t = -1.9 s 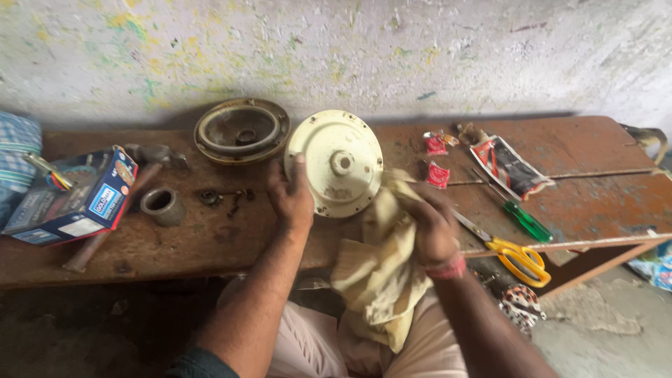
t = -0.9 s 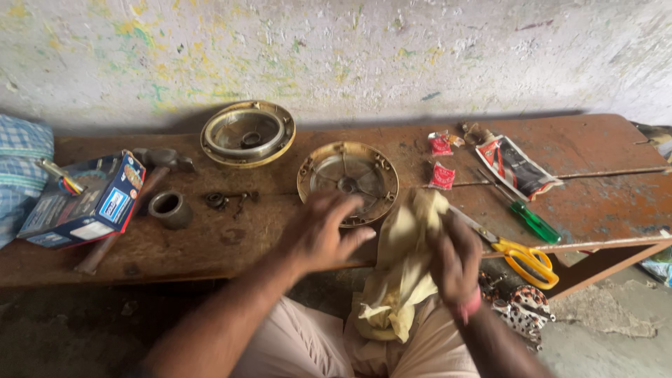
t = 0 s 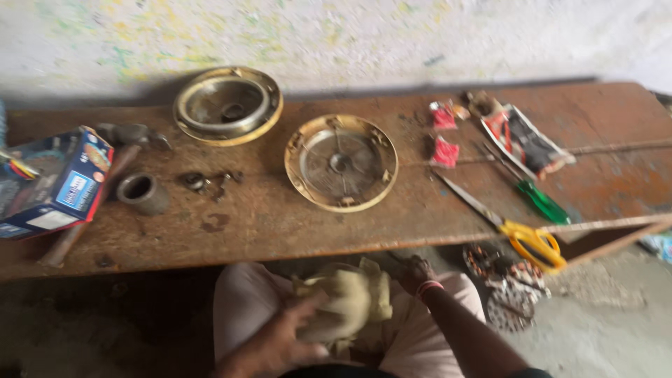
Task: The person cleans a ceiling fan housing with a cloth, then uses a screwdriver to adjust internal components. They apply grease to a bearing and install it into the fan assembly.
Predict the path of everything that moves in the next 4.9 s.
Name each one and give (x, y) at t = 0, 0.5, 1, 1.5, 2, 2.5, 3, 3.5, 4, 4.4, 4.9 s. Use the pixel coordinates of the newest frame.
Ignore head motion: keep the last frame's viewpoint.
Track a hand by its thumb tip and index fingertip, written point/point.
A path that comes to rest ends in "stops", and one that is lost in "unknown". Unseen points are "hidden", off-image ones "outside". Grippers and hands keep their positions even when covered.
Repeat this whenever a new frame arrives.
cream ribbed fan housing cover: (341, 163) (341, 163) (341, 163) (349, 169) (350, 168) (356, 171) stops
green abrasive strip: hidden hidden (370, 281) (356, 132) hidden hidden hidden hidden hidden hidden hidden
left hand: (321, 349)/(324, 296) (274, 311)/(289, 280) (318, 166)/(309, 132) (326, 135)/(324, 117) (327, 134)/(323, 116) (333, 139)/(328, 120) stops
right hand: (394, 279)/(397, 276) (386, 284)/(391, 281) (393, 297)/(384, 283) (361, 129)/(366, 126) (348, 142)/(350, 135) (356, 142)/(357, 143) (353, 133)/(355, 132) (366, 141)/(364, 145) (360, 132)/(354, 132) (348, 136)/(348, 132) (363, 143)/(364, 147)

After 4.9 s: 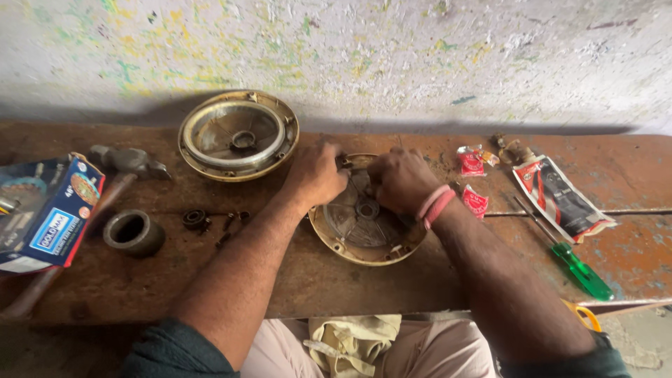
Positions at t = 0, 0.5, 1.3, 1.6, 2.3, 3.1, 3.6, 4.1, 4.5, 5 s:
right hand: (375, 182)/(375, 186) (373, 175)/(370, 175) (358, 175)/(369, 178) (369, 170)/(368, 176) (366, 166)/(369, 177) (374, 174)/(374, 176) (363, 182)/(372, 176) (358, 175)/(361, 173) (364, 182)/(372, 178) (367, 180)/(368, 173)

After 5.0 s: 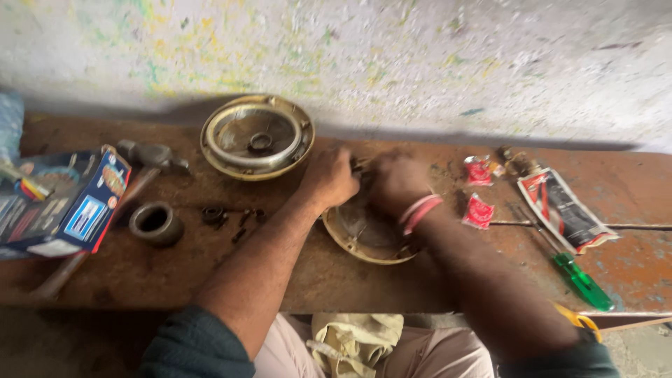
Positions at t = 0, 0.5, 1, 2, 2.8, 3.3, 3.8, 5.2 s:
cream ribbed fan housing cover: (376, 210) (376, 209) (379, 210) (380, 208) (404, 151) (380, 181) (377, 199) (366, 196)
green abrasive strip: hidden hidden hidden hidden (455, 147) (463, 132) (430, 148) (391, 178)
left hand: (354, 177)/(347, 165) (353, 176)/(347, 162) (355, 175)/(350, 165) (356, 171)/(352, 160) (395, 155)/(403, 150) (344, 151)/(324, 138) (348, 174)/(331, 155) (375, 188)/(380, 187)
right hand: (380, 181)/(380, 174) (377, 184)/(381, 182) (374, 184)/(386, 181) (435, 131)/(427, 138) (473, 112)/(465, 123) (472, 114)/(472, 106) (442, 139)/(448, 99) (401, 155)/(398, 152)

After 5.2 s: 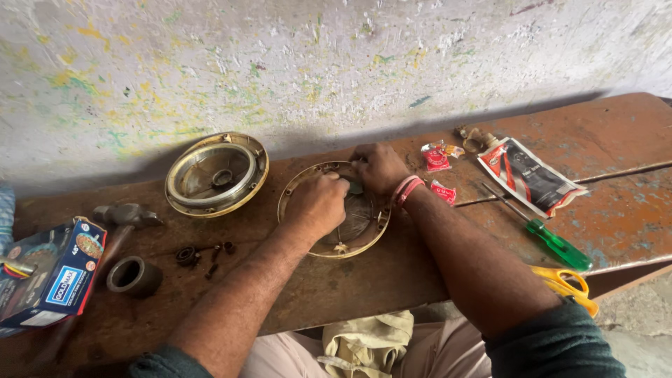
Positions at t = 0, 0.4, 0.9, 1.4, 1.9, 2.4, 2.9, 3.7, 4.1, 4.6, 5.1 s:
cream ribbed fan housing cover: (334, 209) (338, 207) (338, 205) (334, 205) (333, 205) (337, 210) (348, 215) (353, 215) stops
green abrasive strip: (354, 187) (353, 185) (363, 201) (356, 204) (361, 209) (345, 194) (350, 197) (377, 137) (326, 222) stops
green-handled screwdriver: (543, 233) (543, 233) (543, 233) (543, 233) (543, 233) (543, 233) (543, 233) (543, 233) (536, 218) (505, 233) (377, 222)
left hand: (337, 200)/(343, 198) (362, 207)/(352, 204) (388, 234)/(367, 223) (365, 232)/(356, 213) (376, 235)/(358, 221) (375, 239)/(354, 212) (317, 186)/(306, 168) (324, 185)/(321, 181) (327, 184)/(321, 183) (325, 187)/(317, 179) (326, 190)/(319, 176)
right hand: (357, 164)/(356, 161) (359, 164)/(358, 161) (361, 161)/(361, 161) (357, 166)/(357, 162) (350, 165)/(357, 161) (351, 168)/(357, 166) (350, 166)/(353, 155) (416, 137)/(417, 135) (528, 219)/(537, 209) (478, 194)/(469, 176) (385, 242)/(381, 221)

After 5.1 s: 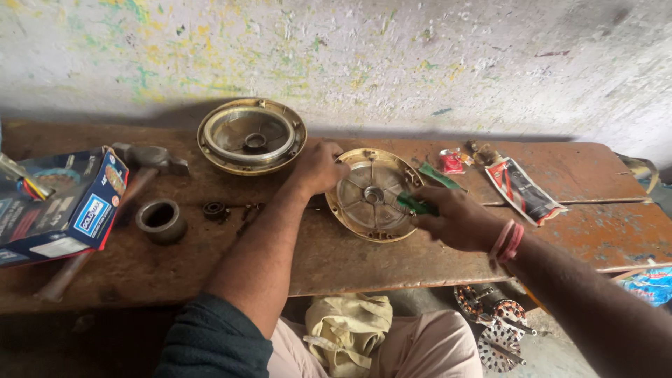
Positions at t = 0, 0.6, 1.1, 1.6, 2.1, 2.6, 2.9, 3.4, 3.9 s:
green-handled screwdriver: (407, 202) (412, 204) (399, 196) (402, 194) (394, 183) (398, 181) (396, 182) (402, 183) (401, 185)
left hand: (351, 168)/(342, 154) (346, 170)/(347, 157) (347, 172)/(350, 165) (348, 171)/(347, 167) (344, 169)/(346, 170) (345, 170)/(348, 167) stops
right hand: (416, 220)/(410, 202) (421, 224)/(403, 201) (408, 216)/(396, 198) (405, 201)/(395, 190) (408, 201)/(398, 193) (407, 196)/(398, 191) (401, 189)/(385, 184) (407, 189)/(399, 190) (410, 192)/(397, 187)

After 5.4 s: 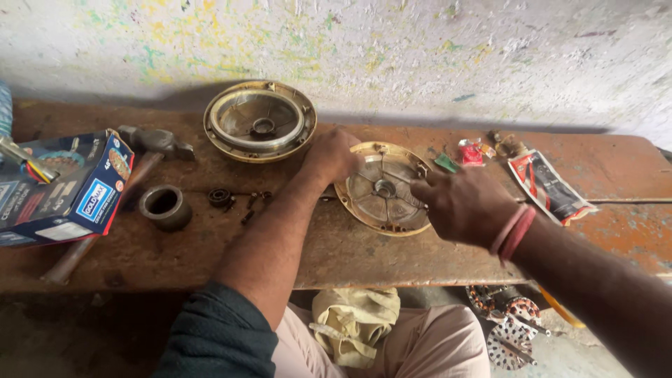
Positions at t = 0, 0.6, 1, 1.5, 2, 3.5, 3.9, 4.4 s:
green-handled screwdriver: (421, 185) (432, 178) (441, 170) (442, 174) (444, 176) (437, 173) (430, 170) (441, 177)
left hand: (357, 157)/(360, 154) (367, 158)/(363, 137) (372, 170)/(356, 143) (372, 171)/(361, 142) (372, 172)/(361, 142) (374, 173)/(363, 142) (376, 173)/(371, 137) (373, 175)/(366, 142)
right hand: (428, 190)/(413, 182) (440, 186)/(430, 174) (448, 181)/(439, 170) (446, 180)/(436, 173) (445, 185)/(437, 175) (441, 176)/(430, 171) (444, 174)/(434, 173) (447, 185)/(435, 176)

